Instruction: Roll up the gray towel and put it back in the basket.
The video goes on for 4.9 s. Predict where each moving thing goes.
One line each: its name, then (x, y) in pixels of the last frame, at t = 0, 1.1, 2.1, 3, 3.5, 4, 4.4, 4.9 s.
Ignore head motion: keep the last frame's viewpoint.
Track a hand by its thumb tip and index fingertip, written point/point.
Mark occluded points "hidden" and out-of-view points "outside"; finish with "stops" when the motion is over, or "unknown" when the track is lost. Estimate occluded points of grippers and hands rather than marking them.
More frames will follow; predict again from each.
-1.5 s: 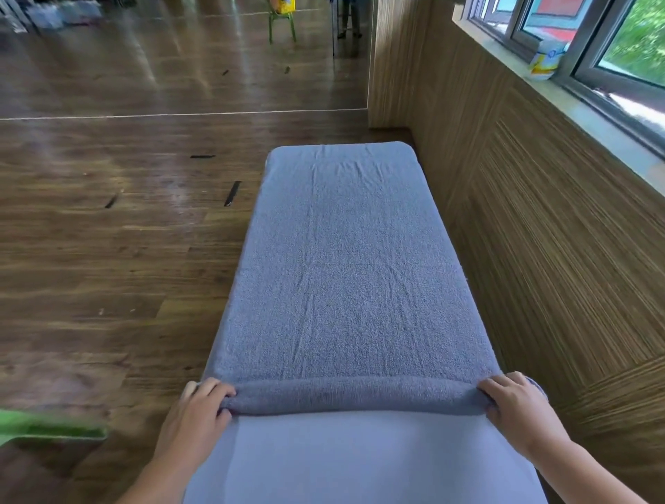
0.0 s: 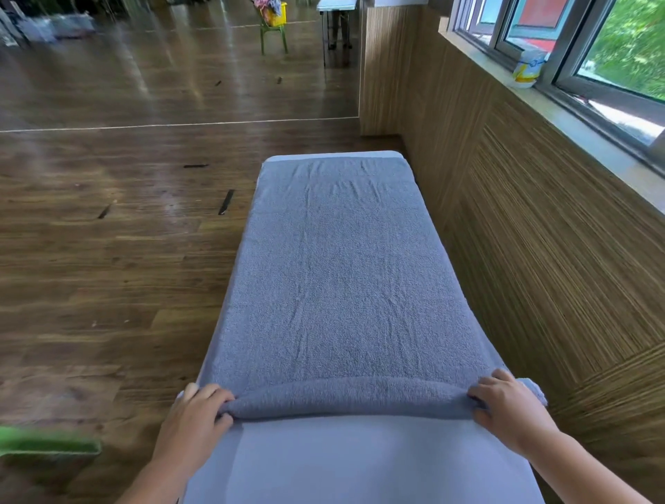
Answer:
gray towel: (348, 291) (347, 303) (346, 309) stops
left hand: (222, 423)/(228, 414) (275, 416)/(288, 403) (280, 422)/(279, 418) (279, 391)/(284, 390) (278, 406)/(286, 397) (284, 411)/(288, 405) (284, 396)/(291, 385) (282, 390)/(292, 375)
right hand: (482, 420)/(483, 417) (445, 422)/(436, 414) (433, 415)/(443, 423) (440, 406)/(433, 400) (435, 394)/(435, 393) (428, 398)/(439, 401) (439, 406)/(433, 395) (438, 375)/(432, 371)

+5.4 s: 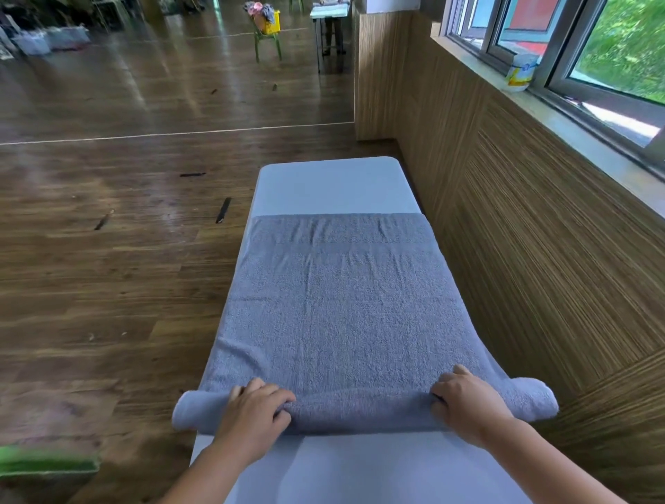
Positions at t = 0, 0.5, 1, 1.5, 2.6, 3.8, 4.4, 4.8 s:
gray towel: (350, 335) (350, 329) (352, 333) (353, 341) (355, 346) (360, 359) (363, 364) (368, 377)
left hand: (283, 411)/(292, 402) (279, 423)/(286, 399) (285, 407)/(286, 396) (276, 402)/(281, 392) (286, 424)/(294, 397) (297, 403)/(293, 389) (288, 388)/(290, 383) (290, 403)/(293, 392)
right hand: (440, 406)/(447, 412) (451, 430)/(445, 412) (452, 416)/(444, 400) (449, 396)/(447, 391) (449, 425)/(452, 417) (451, 421)/(451, 409) (453, 396)/(451, 393) (450, 410)/(462, 410)

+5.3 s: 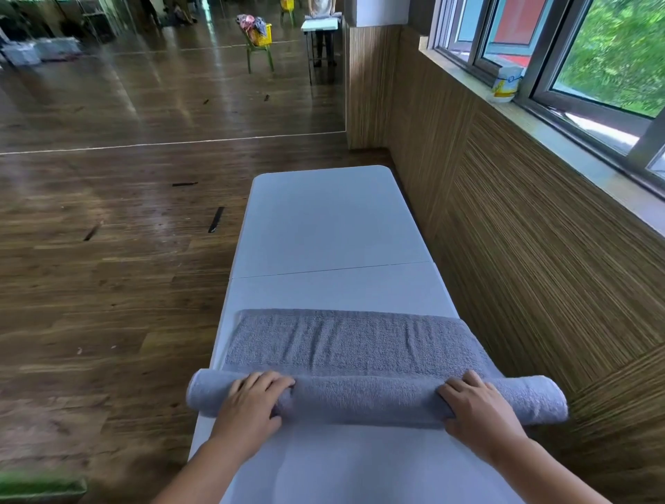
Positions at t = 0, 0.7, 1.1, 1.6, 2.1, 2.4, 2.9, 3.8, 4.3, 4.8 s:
gray towel: (366, 380) (367, 389) (372, 407) (374, 416) (376, 400) (378, 401) (370, 387) (367, 377) (364, 386) (284, 315)
left hand: (280, 431)/(291, 393) (292, 427)/(292, 395) (281, 409)/(289, 396) (288, 417)/(290, 406) (311, 430)/(302, 386) (352, 413)/(358, 379) (262, 400)/(264, 364) (367, 391)/(366, 389) (309, 414)/(331, 349) (231, 359)/(232, 280)
right hand: (453, 435)/(452, 418) (455, 437)/(442, 402) (460, 410)/(453, 404) (448, 414)/(457, 409) (450, 431)/(442, 390) (371, 443)/(366, 404) (468, 398)/(465, 369) (377, 435)/(368, 364) (415, 418)/(403, 349) (349, 320)/(328, 259)

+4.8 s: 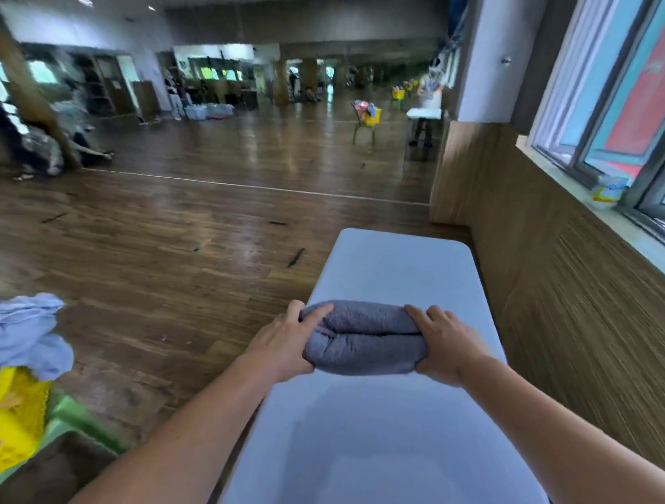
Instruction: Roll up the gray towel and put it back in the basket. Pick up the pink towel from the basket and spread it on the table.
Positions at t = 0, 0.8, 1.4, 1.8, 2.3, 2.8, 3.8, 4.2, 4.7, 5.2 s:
gray towel: (365, 338) outside outside outside outside outside outside hidden hidden hidden
left hand: (311, 363)/(330, 302) outside outside outside outside outside outside outside outside outside
right hand: (413, 363)/(405, 307) outside outside outside outside outside outside outside outside outside

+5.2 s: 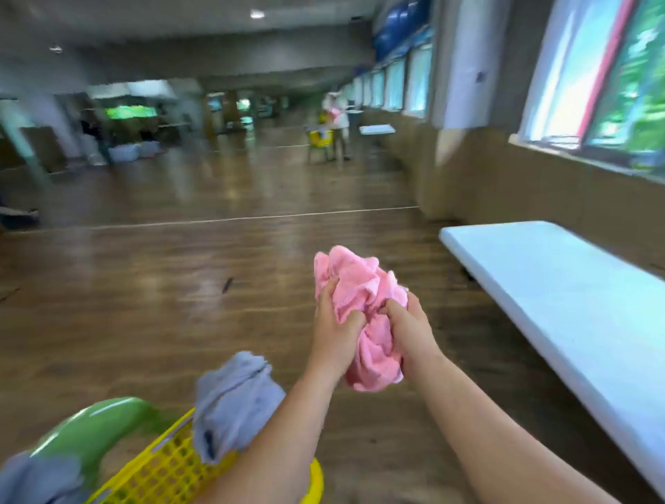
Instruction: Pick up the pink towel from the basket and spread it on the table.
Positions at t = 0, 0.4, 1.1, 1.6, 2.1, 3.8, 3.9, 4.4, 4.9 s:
pink towel: (363, 315) outside outside outside outside outside outside outside outside
left hand: (363, 312)/(350, 276) outside outside outside outside (606, 143)/(605, 136) (610, 105)/(624, 99) (573, 251)/(566, 245) (659, 406)/(653, 398)
right hand: (382, 309)/(380, 294) outside outside outside outside outside outside outside outside

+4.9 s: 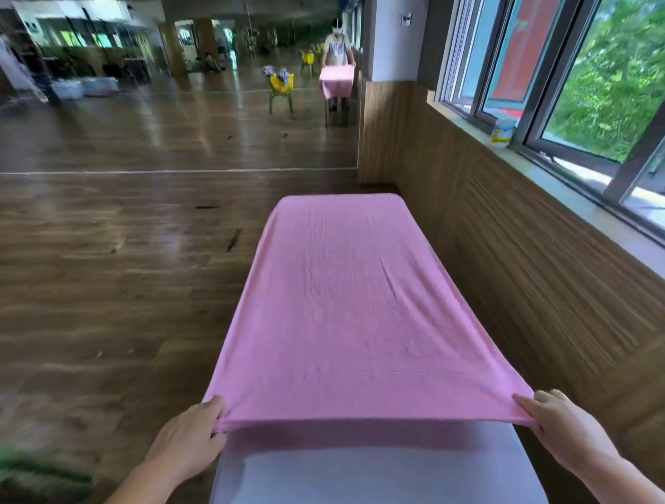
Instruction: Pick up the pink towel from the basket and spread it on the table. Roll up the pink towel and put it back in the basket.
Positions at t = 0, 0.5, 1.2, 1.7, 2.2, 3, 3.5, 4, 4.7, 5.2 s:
pink towel: (355, 307) (372, 364) (356, 350) (354, 328) (357, 315) (351, 341) (363, 344) (368, 343) (365, 332) (362, 322)
left hand: (219, 433)/(211, 424) outside outside/(234, 491) (288, 421)/(294, 394) (351, 360)/(355, 335) (259, 440)/(267, 412) outside outside outside/(240, 496) (238, 462)/(242, 442)
right hand: (541, 448)/(527, 420) outside outside/(515, 498) (436, 442)/(428, 410) (360, 364)/(357, 334) (466, 437)/(470, 410) outside/(437, 503) outside outside/(522, 494) (515, 442)/(502, 423)

